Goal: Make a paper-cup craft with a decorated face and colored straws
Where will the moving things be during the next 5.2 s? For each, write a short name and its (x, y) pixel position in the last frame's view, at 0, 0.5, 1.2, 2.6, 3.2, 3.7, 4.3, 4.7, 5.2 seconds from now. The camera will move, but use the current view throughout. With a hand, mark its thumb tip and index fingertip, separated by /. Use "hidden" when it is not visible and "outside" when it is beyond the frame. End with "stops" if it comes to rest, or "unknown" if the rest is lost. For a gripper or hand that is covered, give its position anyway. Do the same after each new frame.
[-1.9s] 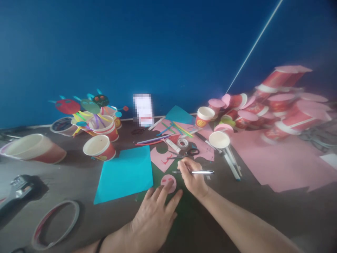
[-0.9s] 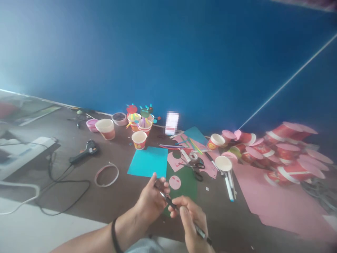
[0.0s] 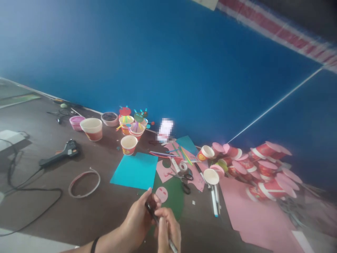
black and white marker pen: (162, 228) (148, 228) (194, 188) stops
bunch of colored straws: (163, 155) (163, 155) (163, 155) (163, 155) (163, 155) (163, 155) (161, 155) (154, 166) (153, 194)
left hand: (154, 189)/(156, 201) (153, 197)/(158, 209) (143, 216)/(149, 215) (166, 197)/(166, 187) (156, 193)/(162, 180) (148, 183)/(153, 181) (148, 182)/(152, 182) (145, 175)/(148, 166) (155, 175)/(160, 173)
right hand: (160, 217)/(154, 218) (147, 239)/(141, 239) (188, 206)/(191, 191) (167, 205)/(169, 187) (169, 207)/(172, 195) (171, 162)/(168, 157) (164, 153)/(164, 150) (156, 173)/(153, 170) (150, 196)/(147, 198)

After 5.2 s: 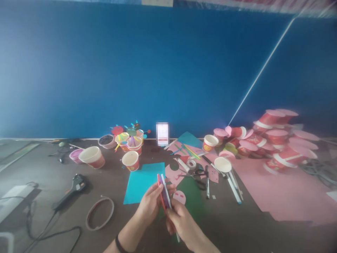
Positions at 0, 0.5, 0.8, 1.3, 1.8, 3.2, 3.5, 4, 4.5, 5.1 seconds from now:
bunch of colored straws: (167, 203) (170, 206) (169, 201) (166, 198) (165, 196) stops
left hand: (163, 184)/(168, 180) (168, 184)/(171, 183) (165, 179)/(168, 180) (163, 178)/(166, 177) (162, 179)/(165, 177) (156, 179)/(158, 176) (157, 181)/(159, 176) (158, 183)/(160, 173) (157, 182)/(160, 176) (157, 182)/(160, 177)
right hand: (165, 206)/(163, 209) (168, 205)/(165, 211) (174, 200)/(162, 208) (168, 224)/(160, 216) (170, 219)/(161, 220) (172, 214)/(168, 214) (174, 208)/(168, 216) (177, 205)/(171, 212) (177, 209)/(169, 214) (178, 210)/(173, 222)

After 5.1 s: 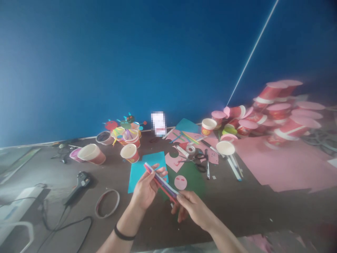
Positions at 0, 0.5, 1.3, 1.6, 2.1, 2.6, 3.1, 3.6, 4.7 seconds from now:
bunch of colored straws: (162, 182) (163, 186) (164, 186) (163, 184) (162, 187) (170, 200) (169, 204) stops
left hand: (156, 171)/(158, 165) (159, 173)/(162, 168) (160, 174)/(163, 168) (157, 173)/(158, 167) (156, 172)/(159, 166) (169, 184)/(175, 181) (170, 185)/(175, 186) (170, 188)/(176, 191) (170, 188)/(178, 190)
right hand: (177, 194)/(174, 205) (180, 201)/(181, 213) (177, 200)/(174, 206) (179, 195)/(177, 198) (181, 197)/(172, 196) (175, 176)/(178, 183) (163, 174)/(162, 180) (166, 174)/(161, 179) (166, 174)/(167, 178)

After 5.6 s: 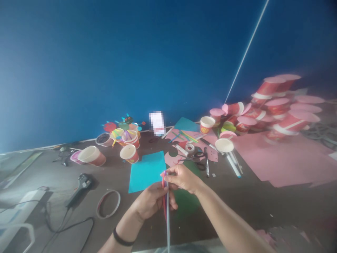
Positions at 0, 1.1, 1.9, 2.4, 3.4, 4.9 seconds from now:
bunch of colored straws: (166, 203) (166, 202) (166, 203) (166, 201) (166, 184) (166, 183)
left hand: (169, 185)/(176, 189) (168, 185)/(174, 190) (169, 187)/(175, 191) (168, 185)/(173, 190) (164, 202)/(169, 197) (171, 177)/(173, 182)
right hand: (163, 177)/(161, 178) (162, 179)/(161, 180) (164, 171)/(162, 179) (163, 174)/(164, 183) (172, 161)/(175, 170) (176, 173)/(176, 179)

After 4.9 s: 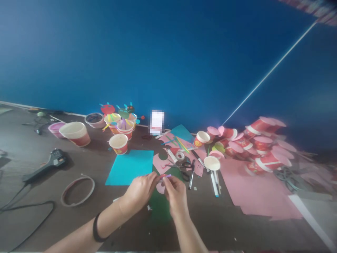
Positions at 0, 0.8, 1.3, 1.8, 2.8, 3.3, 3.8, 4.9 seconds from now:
bunch of colored straws: (151, 184) (152, 181) (153, 182) (156, 179) (152, 179) (151, 177) (156, 178) (142, 177)
left hand: (158, 179)/(157, 185) (154, 181)/(152, 186) (153, 180)/(151, 187) (155, 181)/(156, 185) (156, 181)/(162, 177) (164, 179)/(167, 175) (163, 178)/(167, 172) (141, 175)/(147, 175)
right hand: (164, 176)/(162, 183) (164, 175)/(158, 181) (164, 175)/(159, 182) (168, 174)/(162, 181) (167, 173)/(166, 180) (171, 172)/(172, 180) (172, 172)/(171, 178) (182, 160)/(179, 157)

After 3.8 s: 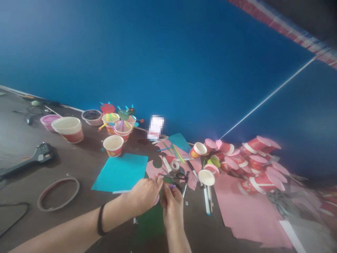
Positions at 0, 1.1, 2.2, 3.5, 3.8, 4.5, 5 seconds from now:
bunch of colored straws: (147, 188) (133, 185) (145, 188) (142, 193) (139, 196) (139, 191) (133, 194)
small white tape roll: (175, 166) (175, 165) (152, 200) (147, 209) (143, 206) (143, 206) (138, 202)
left hand: (156, 189)/(160, 182) (133, 183)/(139, 183) (150, 185)/(148, 193) (149, 188)/(149, 195) (145, 177)/(145, 188) (146, 183)/(144, 192) (144, 173)/(143, 183)
right hand: (166, 183)/(164, 190) (177, 171)/(174, 167) (156, 204)/(148, 197) (149, 214)/(145, 220) (148, 218)/(139, 215) (147, 208)/(143, 215) (141, 215)/(136, 211)

